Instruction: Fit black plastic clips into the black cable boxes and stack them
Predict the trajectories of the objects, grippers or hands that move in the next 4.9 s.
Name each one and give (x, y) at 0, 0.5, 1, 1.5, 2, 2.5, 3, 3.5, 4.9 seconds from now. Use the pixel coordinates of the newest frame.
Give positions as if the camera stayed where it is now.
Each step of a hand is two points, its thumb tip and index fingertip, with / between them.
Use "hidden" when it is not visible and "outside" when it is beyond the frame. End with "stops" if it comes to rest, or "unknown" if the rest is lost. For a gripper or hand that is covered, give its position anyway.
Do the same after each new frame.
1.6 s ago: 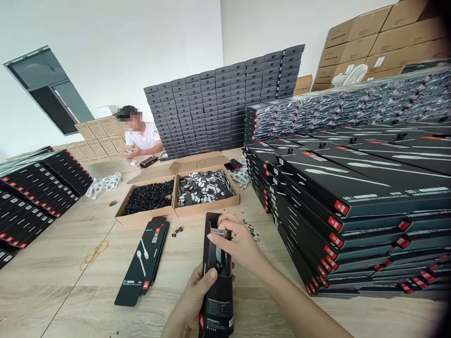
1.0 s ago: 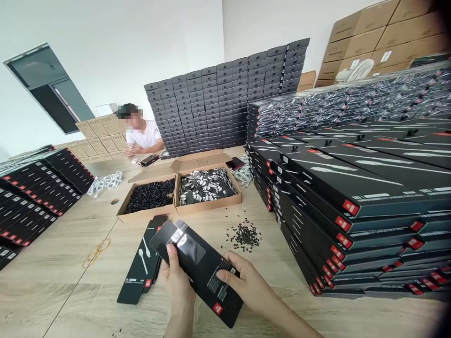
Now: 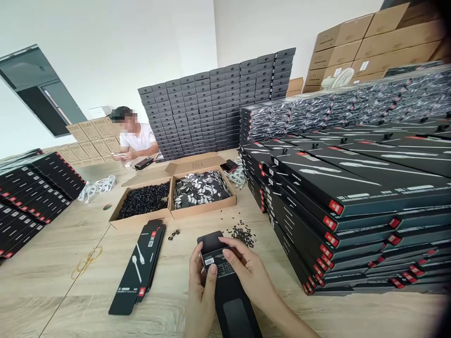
black cable box: (229, 293) (238, 299) (236, 301) (234, 305) (233, 305) (235, 309) (205, 274) (213, 303) (204, 303)
left hand: (210, 261)/(201, 243) (216, 261)/(220, 261) (212, 260)/(211, 253) (210, 262)/(206, 258) (207, 264)/(205, 258) (211, 267)/(211, 268) (160, 266)/(159, 279) (204, 273)/(228, 281) unknown
right hand: (225, 248)/(219, 239) (234, 250)/(230, 251) (215, 242)/(220, 255) (219, 254)/(214, 251) (219, 252)/(212, 254) (221, 258)/(216, 260) (231, 269)/(230, 250) (218, 268)/(215, 246) (217, 251)/(214, 258)

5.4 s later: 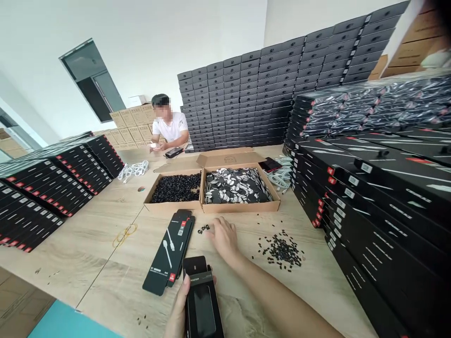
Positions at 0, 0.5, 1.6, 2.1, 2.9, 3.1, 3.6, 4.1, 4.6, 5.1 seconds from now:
black cable box: (202, 305) (204, 304) (240, 318) (243, 321) (245, 325) (244, 327) (250, 325) (251, 324) (244, 321) (244, 324)
black plastic clip: (208, 227) (212, 246) hidden hidden hidden hidden hidden hidden hidden hidden
left hand: (190, 272)/(208, 272) (193, 265)/(200, 248) (238, 286)/(241, 273) (241, 288)/(242, 274) (246, 292)/(245, 274) (249, 298)/(246, 276) (252, 305)/(249, 283) (244, 296)/(242, 283) (251, 309)/(247, 283) (249, 309)/(244, 284)
right hand: (210, 230)/(209, 227) (214, 244)/(214, 248) (242, 269)/(244, 279) (248, 268)/(243, 274) (253, 273)/(252, 279) (253, 273)/(262, 270) (252, 270)/(274, 275) (252, 270)/(262, 269) (254, 279)/(265, 267) (251, 279)/(260, 269)

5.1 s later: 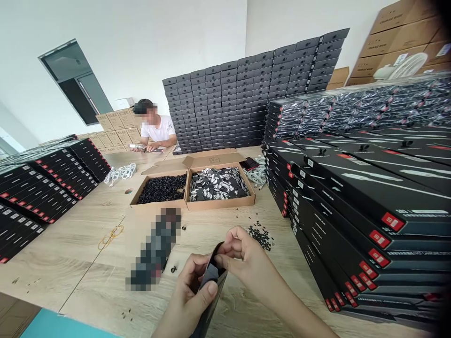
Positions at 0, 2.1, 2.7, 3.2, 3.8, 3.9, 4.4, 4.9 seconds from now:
black cable box: (154, 250) (210, 267) (232, 280) (214, 270) (231, 289) (234, 286) (241, 295) (239, 302)
left hand: (215, 280)/(214, 263) (200, 250)/(218, 247) (230, 268)/(235, 265) (189, 238)/(190, 235) (227, 267)/(219, 239) (228, 261)/(215, 235) (226, 261)/(228, 260) (220, 262)/(216, 255)
right hand: (219, 257)/(226, 249) (268, 263)/(256, 256) (230, 233)/(236, 228) (229, 270)/(234, 276) (231, 252)/(227, 241) (234, 245)/(232, 234) (241, 251)/(233, 240) (226, 247)/(222, 259)

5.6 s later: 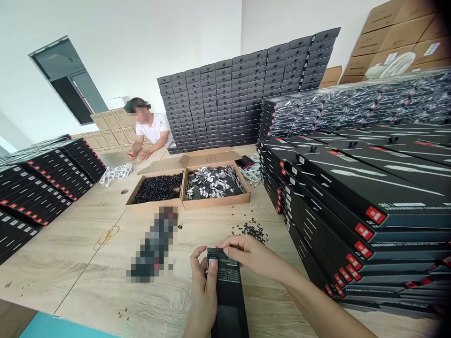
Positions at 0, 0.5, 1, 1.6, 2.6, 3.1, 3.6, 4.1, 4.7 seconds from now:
black cable box: (228, 296) (228, 301) (225, 295) (221, 247) (218, 286) (216, 292) (165, 299) (179, 296) (196, 291)
left hand: (210, 257)/(206, 248) (211, 259)/(210, 250) (212, 259)/(207, 248) (181, 255)/(175, 248) (209, 254)/(237, 275) (216, 267)/(229, 268) (159, 268)/(172, 262) unknown
right hand: (223, 249)/(216, 254) (224, 263)/(212, 251) (221, 254)/(219, 238) (244, 238)/(246, 230) (232, 238)/(228, 231) (230, 247)/(223, 248) (221, 246)/(219, 253) (180, 246)/(176, 250) (200, 244)/(205, 243)

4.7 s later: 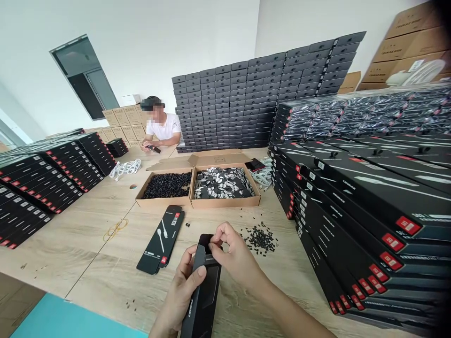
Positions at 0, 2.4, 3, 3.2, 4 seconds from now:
black cable box: (203, 289) (402, 178) stops
black cable box: (161, 239) (169, 218) (235, 271) (231, 271) (225, 281)
left hand: (205, 264)/(206, 246) (183, 218)/(166, 215) (230, 283)/(241, 260) (229, 262)/(231, 261) (182, 255)/(170, 238)
right hand: (212, 242)/(217, 242) outside (231, 229)/(246, 247) (233, 229)/(238, 218) (251, 251)/(245, 259)

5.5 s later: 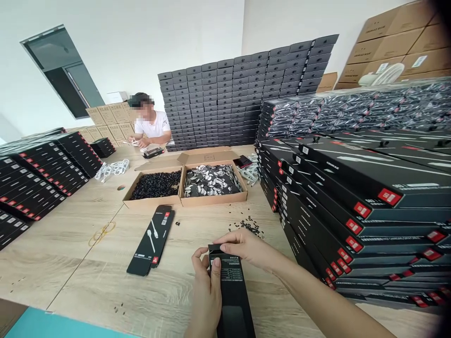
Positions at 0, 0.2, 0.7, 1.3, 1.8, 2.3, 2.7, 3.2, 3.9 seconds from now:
black cable box: (231, 294) (231, 296) (234, 296) (239, 300) (237, 299) (239, 301) (227, 292) (212, 294) (212, 288)
left hand: (214, 254)/(210, 251) (213, 254)/(209, 251) (216, 256)/(211, 250) (223, 259)/(219, 246) (223, 259)/(218, 245) (223, 259)/(217, 246) (198, 247)/(196, 245) (169, 277)/(203, 288) (207, 272)/(221, 268)
right hand: (218, 247)/(210, 245) (223, 247)/(212, 247) (224, 245)/(214, 245) (218, 246)/(233, 257) (220, 249)/(220, 254) (223, 253)/(220, 263) (226, 262)/(221, 240) (232, 271)/(227, 259) (222, 253)/(215, 246)

